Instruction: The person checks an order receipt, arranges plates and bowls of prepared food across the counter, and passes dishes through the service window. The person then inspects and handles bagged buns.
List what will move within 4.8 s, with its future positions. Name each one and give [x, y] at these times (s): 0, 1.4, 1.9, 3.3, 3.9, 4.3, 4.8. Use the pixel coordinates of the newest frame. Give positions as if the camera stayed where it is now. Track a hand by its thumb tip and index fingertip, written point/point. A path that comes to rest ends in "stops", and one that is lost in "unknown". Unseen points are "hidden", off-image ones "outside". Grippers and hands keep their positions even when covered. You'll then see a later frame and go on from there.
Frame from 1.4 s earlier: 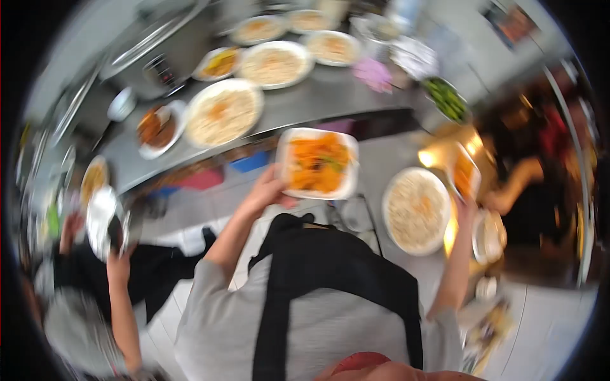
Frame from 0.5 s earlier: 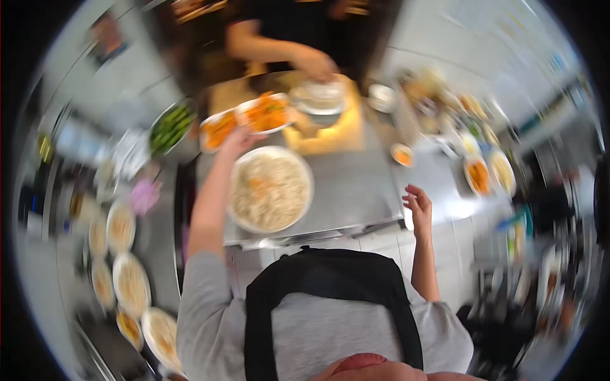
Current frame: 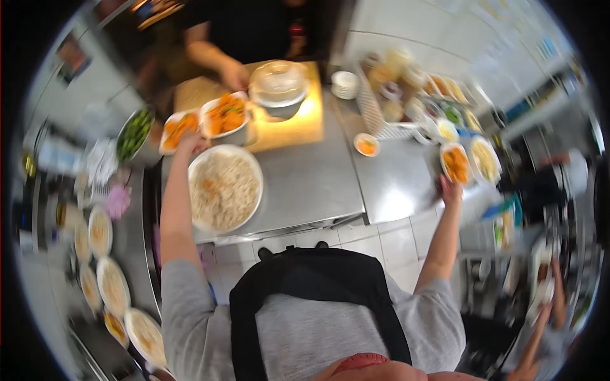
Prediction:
square white bowl of orange chicken: [456, 164] [268, 107] stops
white bowl of garlic rice: [224, 189] [228, 184] [257, 188] [330, 167] [307, 171] stops
white bowl of garlic rice: [100, 231] [100, 231] [100, 233] [236, 188] [234, 182] stops
left hand: [200, 132]/[202, 142] [125, 289]/[131, 285] [108, 239]/[111, 239] [216, 214]/[218, 201] [97, 325]/[96, 320] [99, 313]/[100, 311] [95, 302]/[96, 299]
right hand: [455, 177]/[450, 173] [256, 186]/[253, 178] [289, 198]/[287, 185] [361, 188]/[358, 179] [130, 239]/[128, 236] [89, 241]/[92, 236] [102, 240]/[101, 234]

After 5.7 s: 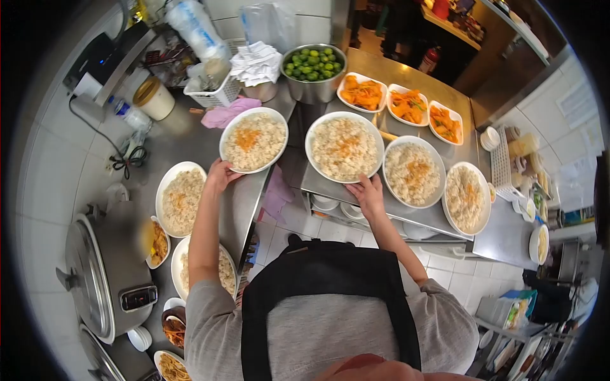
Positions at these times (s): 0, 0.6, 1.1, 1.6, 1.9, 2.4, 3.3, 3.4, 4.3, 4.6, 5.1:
square white bowl of orange chicken: [362, 92] [362, 92] [359, 92] [362, 95] [353, 119] [348, 124] stops
square white bowl of orange chicken: [445, 123] [445, 123] [445, 123] [445, 123] [445, 123] [445, 123] [452, 125] [462, 121] [300, 189] [274, 215] [246, 230]
white bowl of garlic rice: [467, 198] [467, 198] [467, 198] [467, 198] [467, 198] [467, 198] [492, 185] [503, 171] [430, 85] stops
white bowl of garlic rice: [344, 147] [346, 147] [422, 108] [395, 62] [377, 70] stops
left hand: [231, 164]/[232, 157] [232, 147]/[231, 145] [345, 110]/[336, 106] [353, 106]/[346, 104] [344, 135]/[336, 127] [373, 153]/[374, 146] [439, 130]/[440, 131] [444, 127]/[446, 128] [291, 221]/[286, 210] [270, 245]/[265, 233] [250, 256]/[246, 243]
right hand: [362, 173]/[364, 168] [359, 174]/[362, 167] [443, 143]/[435, 132] [412, 70]/[407, 71] [399, 78]/[395, 83] [499, 175]/[499, 178] [495, 223]/[493, 214] [505, 207]/[503, 198] [439, 101]/[434, 100] [435, 114]/[433, 116] [280, 125]/[278, 124]

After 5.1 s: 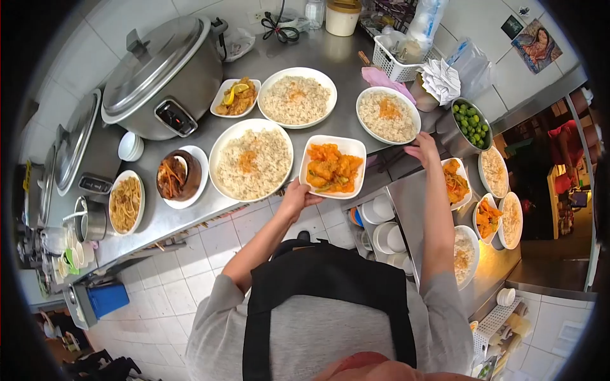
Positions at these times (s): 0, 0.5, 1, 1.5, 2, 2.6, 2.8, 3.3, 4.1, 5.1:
square white bowl of orange chicken: [333, 168] [342, 145] [355, 130] [356, 130] [356, 126] [359, 126] [359, 125] [361, 118] [362, 116] [376, 138]
white bowl of garlic rice: [388, 115] [358, 79] [348, 67] stops
pink cleaning cloth: [386, 81] [386, 81] [386, 81] [380, 91] [418, 113] [395, 128] [397, 125] [395, 136] [410, 126] [390, 96]
left hand: [309, 187]/[314, 176] [318, 167]/[320, 158] [337, 152]/[337, 147] [338, 152]/[336, 147] [339, 147]/[339, 141] [336, 139]/[338, 133] [338, 139]/[339, 133] [343, 134]/[343, 129] [345, 133]/[343, 127] [346, 151]/[347, 142]
right hand: [419, 134]/[417, 132] [372, 100]/[375, 97] [430, 86]/[428, 86] [383, 88]/[386, 94] [437, 78]/[431, 74] [367, 103]/[360, 104] [385, 106]/[379, 106] [394, 128]/[388, 120] [416, 98]/[411, 95] [456, 167]/[469, 161]

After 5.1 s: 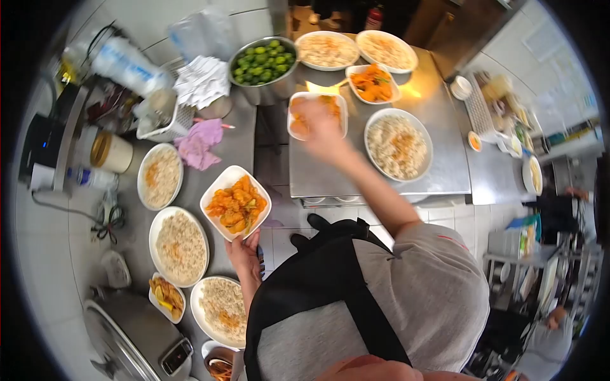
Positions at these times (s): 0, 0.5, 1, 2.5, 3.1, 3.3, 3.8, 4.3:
square white bowl of orange chicken: [372, 84] [370, 83] [486, 156] [513, 176] [513, 176] [513, 176] [513, 178] hidden
square white bowl of orange chicken: [317, 115] [317, 115] [317, 115] [320, 117] [402, 153] [450, 171] [472, 172] [470, 172]
square white bowl of orange chicken: [235, 203] [293, 196] [420, 176] [492, 173] stops
white bowl of garlic rice: [398, 145] [398, 145] [398, 145] [393, 144] [345, 102] stops
left hand: [241, 234]/[232, 224] [287, 230]/[281, 219] [397, 202]/[389, 188] [294, 130]/[295, 126] [362, 159]/[362, 150] [419, 171]/[421, 166] [452, 175]/[441, 164] [271, 323]/[264, 320]
right hand: [298, 127]/[297, 107] [397, 91]/[393, 87] [507, 172]/[501, 163] [425, 163]/[424, 152] [454, 136]/[454, 130] [508, 192]/[511, 192] [509, 189]/[509, 190] [264, 214]/[252, 198]

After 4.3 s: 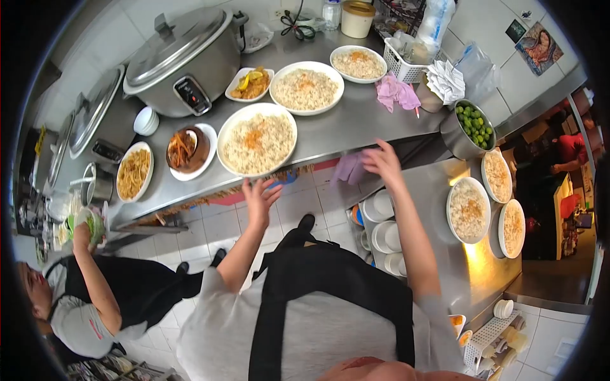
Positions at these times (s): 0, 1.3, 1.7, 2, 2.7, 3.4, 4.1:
white bowl of garlic rice: [358, 64] [358, 64] [358, 64] [358, 64] [360, 64] [439, 174] [437, 285]
large white bowl of garlic rice: [307, 88] [487, 279] [485, 267] stops
large white bowl of garlic rice: [257, 140] [409, 225] [416, 223] [417, 211] [418, 212] [420, 219] [422, 212]
left hand: [264, 180]/[259, 176] [373, 230]/[378, 215] [382, 231]/[385, 212] [385, 212]/[388, 195] [346, 72]/[348, 73] [403, 171]/[412, 163] [413, 278]/[423, 266]
right hand: [376, 152]/[381, 141] [472, 292]/[475, 295] [470, 267]/[463, 260] [472, 235]/[465, 229] [442, 245]/[438, 244] [451, 245]/[446, 244] [462, 312]/[465, 307]

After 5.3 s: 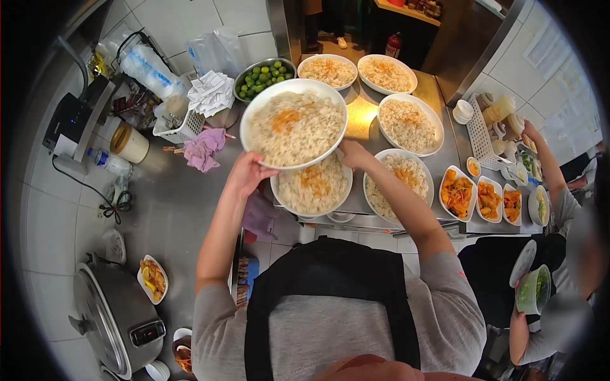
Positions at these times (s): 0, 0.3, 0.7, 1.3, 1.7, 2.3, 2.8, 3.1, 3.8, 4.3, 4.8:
large white bowl of garlic rice: [294, 124] [324, 120] [337, 119] stops
left hand: [260, 156]/[267, 143] [295, 134]/[305, 135] [306, 122]/[314, 126] [305, 119]/[308, 130] [268, 166]/[269, 166] [274, 194]/[284, 194] [261, 193]/[270, 189] [258, 192]/[270, 192] [257, 186]/[270, 187] [257, 192]/[269, 190] [263, 197]/[276, 190]
right hand: [343, 156]/[335, 144] [348, 166]/[347, 161] [348, 169]/[347, 164] [442, 137]/[442, 135] [445, 128]/[449, 128] [414, 138]/[416, 133] outside unknown

